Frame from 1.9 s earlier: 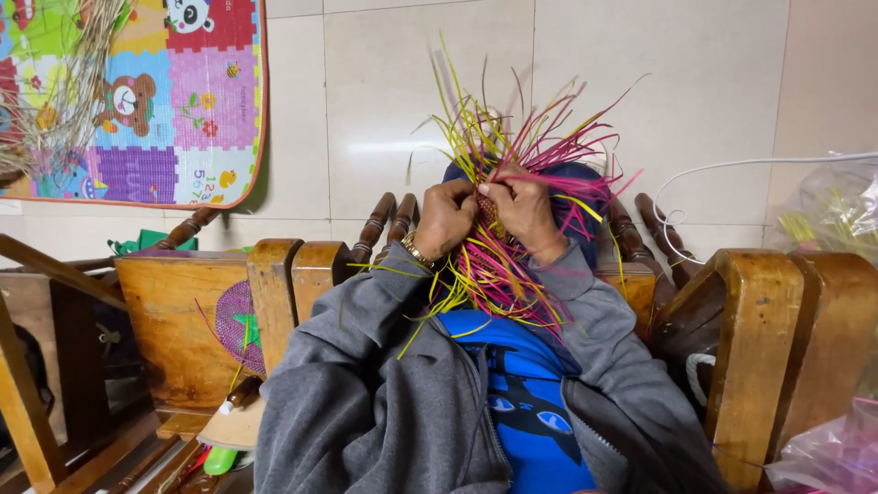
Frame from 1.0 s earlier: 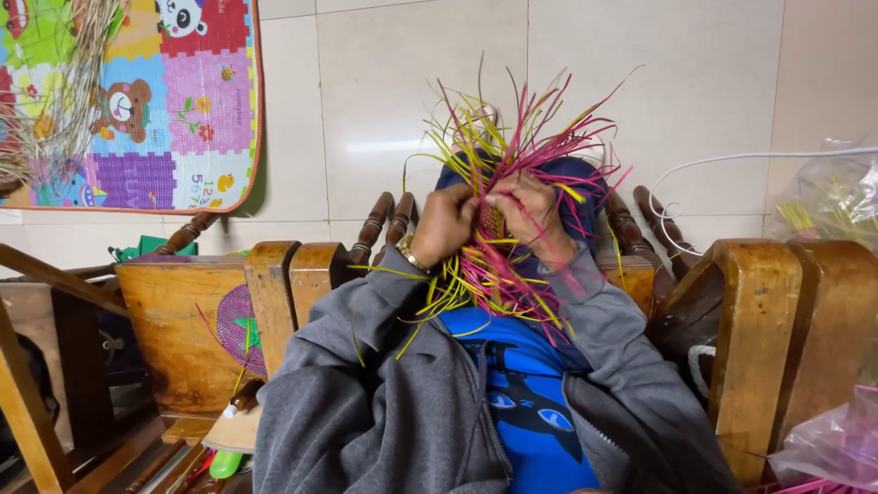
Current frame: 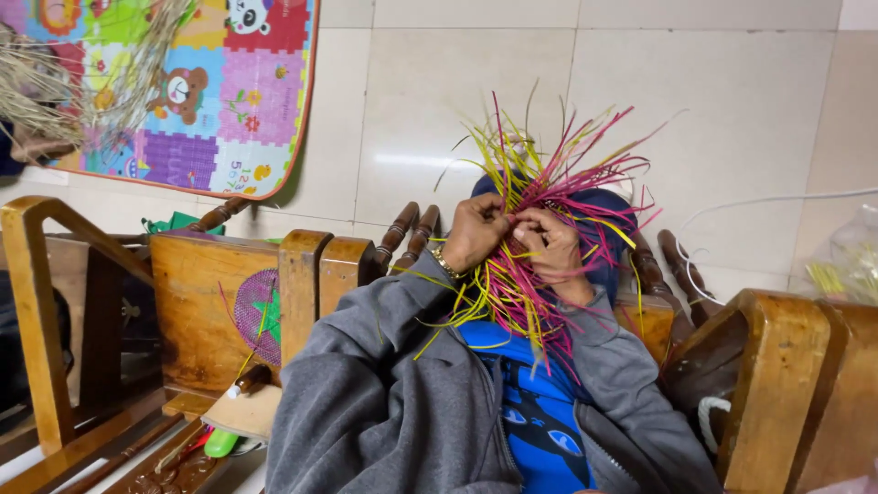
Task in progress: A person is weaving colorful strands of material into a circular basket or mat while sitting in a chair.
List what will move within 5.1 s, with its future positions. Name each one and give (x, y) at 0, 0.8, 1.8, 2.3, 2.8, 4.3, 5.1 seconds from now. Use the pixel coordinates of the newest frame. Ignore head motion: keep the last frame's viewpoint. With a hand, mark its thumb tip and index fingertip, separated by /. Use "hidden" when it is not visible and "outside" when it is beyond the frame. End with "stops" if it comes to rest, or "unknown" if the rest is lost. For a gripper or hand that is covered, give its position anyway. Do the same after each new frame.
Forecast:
pink and yellow woven basket with loose strands: (521, 228) (520, 224) (500, 258) (497, 253) (500, 244) (491, 274) (479, 268)
left hand: (510, 216)/(511, 209) (524, 220)/(514, 222) (516, 225)/(519, 228) (470, 242)/(470, 244) (463, 242)/(466, 241) (473, 252)/(479, 249) (467, 260)/(470, 258)
right hand: (516, 232)/(514, 223) (475, 231)/(477, 234) (455, 343)/(451, 320) (494, 313)/(494, 304) (520, 277)/(517, 273) (468, 304)/(474, 286) (469, 297)/(468, 295)

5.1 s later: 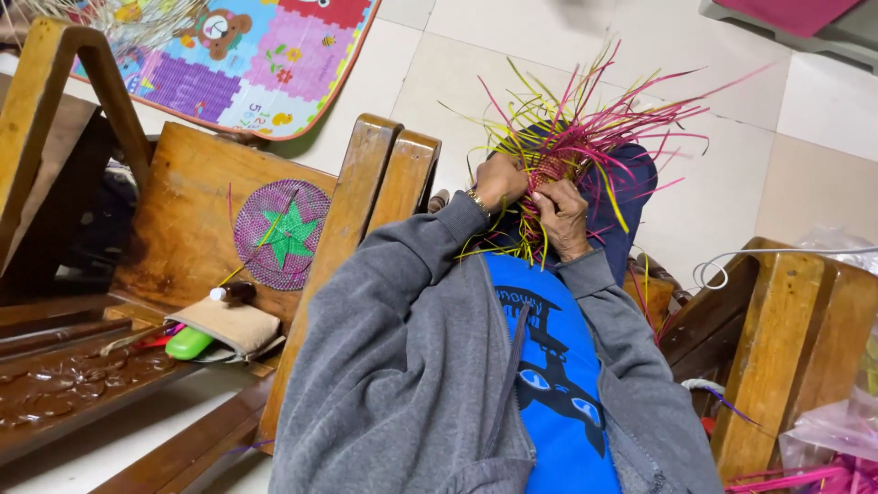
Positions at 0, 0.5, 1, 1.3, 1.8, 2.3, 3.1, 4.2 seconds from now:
pink and yellow woven basket with loose strands: (543, 174) (541, 173) (542, 164) (543, 162) (547, 166) (541, 166) (540, 164) (576, 160)
left hand: (528, 172)/(527, 176) (519, 165)/(521, 170) (528, 168)/(526, 173) (526, 162)/(515, 168) (524, 199)/(526, 209) (523, 174)/(519, 165) (520, 179)/(514, 167) (656, 203)/(671, 161)
right hand: (535, 192)/(534, 190) (536, 187)/(533, 190) (533, 173)/(531, 168) (528, 179)/(526, 167) (531, 177)/(531, 173) (528, 176)/(527, 163) (526, 177)/(526, 162) (537, 183)/(538, 175)

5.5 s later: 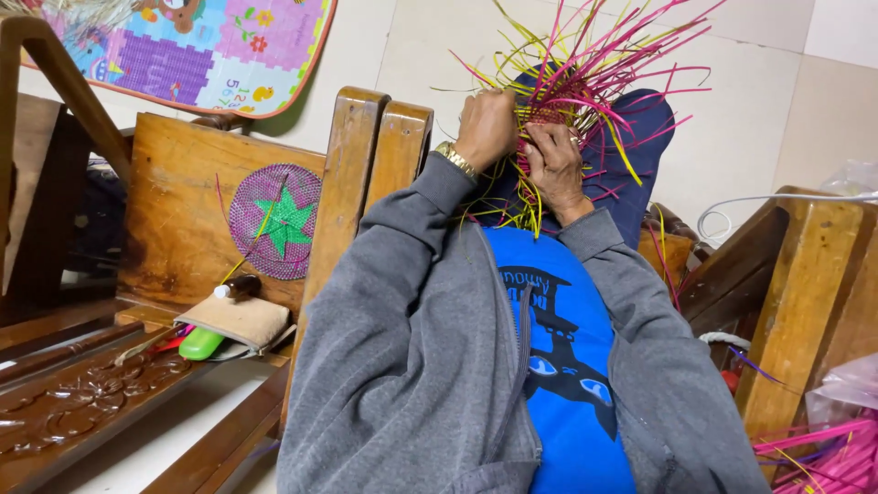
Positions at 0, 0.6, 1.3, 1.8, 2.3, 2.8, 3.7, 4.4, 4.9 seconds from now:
left hand: (514, 116)/(509, 109) (521, 139)/(519, 117) (523, 138)/(515, 122) (523, 128)/(512, 128) (524, 125)/(510, 133) (524, 127)/(508, 133) (505, 133)/(500, 140) (509, 139)/(503, 135) (509, 135)/(505, 133)
right hand: (526, 143)/(526, 126) (522, 144)/(523, 130) (522, 144)/(522, 129) (523, 144)/(522, 128) (523, 143)/(522, 126) (522, 143)/(522, 125) outside/(822, 476) (868, 419)/(859, 433) (811, 359)/(829, 367)

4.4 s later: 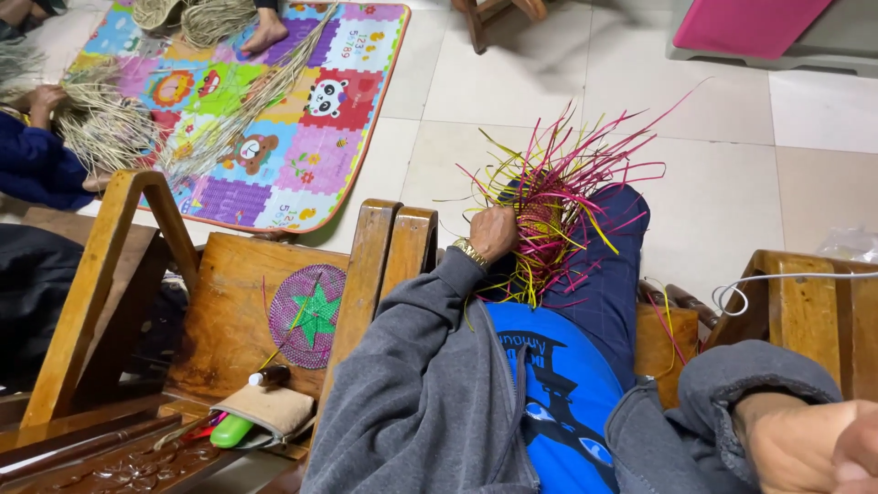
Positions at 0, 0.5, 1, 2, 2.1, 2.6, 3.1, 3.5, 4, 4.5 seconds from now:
pink and yellow woven basket with loose strands: (540, 220) (542, 220) (551, 222) (554, 218) (555, 221) (558, 231) (558, 227) (557, 222) stops
left hand: (510, 228)/(505, 226) (510, 225)/(507, 224) (524, 220)/(521, 223) (525, 238)/(528, 239) (524, 240)/(527, 242) (529, 242)/(536, 247) (538, 233)/(538, 232) (534, 227)/(537, 223) (544, 224)/(545, 224) (541, 223)/(545, 226)
right hand: (846, 433)/(851, 454) (766, 374)/(786, 380) (663, 245)/(672, 230) (530, 223)/(526, 219) (529, 227)/(528, 226) (538, 250)/(539, 251) (546, 228)/(544, 232) (541, 224)/(543, 214) (556, 219)/(547, 211) (552, 218)/(551, 218)

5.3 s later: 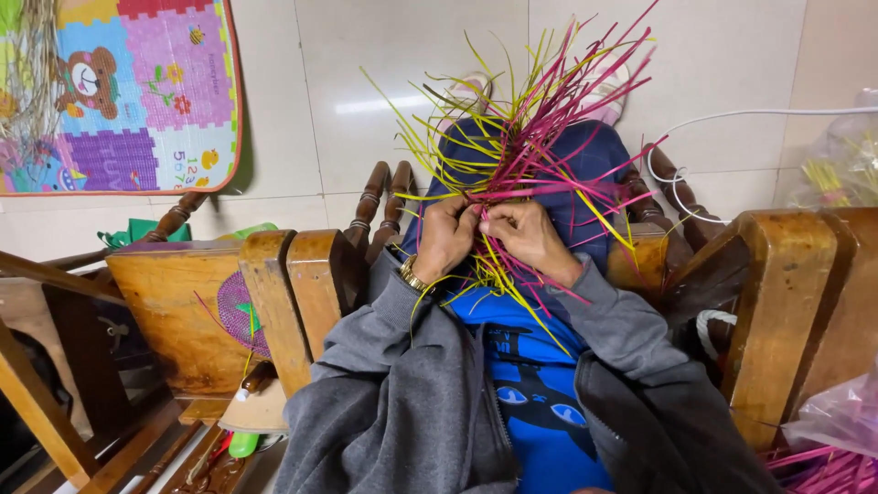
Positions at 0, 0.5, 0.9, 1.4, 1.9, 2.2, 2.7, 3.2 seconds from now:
left hand: (473, 208)/(479, 211) (477, 212)/(476, 200) (474, 205)/(478, 197) (472, 204)/(473, 200) (474, 204)/(474, 201) (473, 209)/(480, 203) (491, 200)/(473, 206) (464, 204)/(470, 207)
right hand: (485, 225)/(487, 230) (495, 197)/(493, 205) (494, 209)/(502, 195) (496, 203)/(489, 221) (496, 204)/(488, 204) (489, 200)/(477, 191) (432, 271)/(428, 277) (478, 197)/(471, 194)

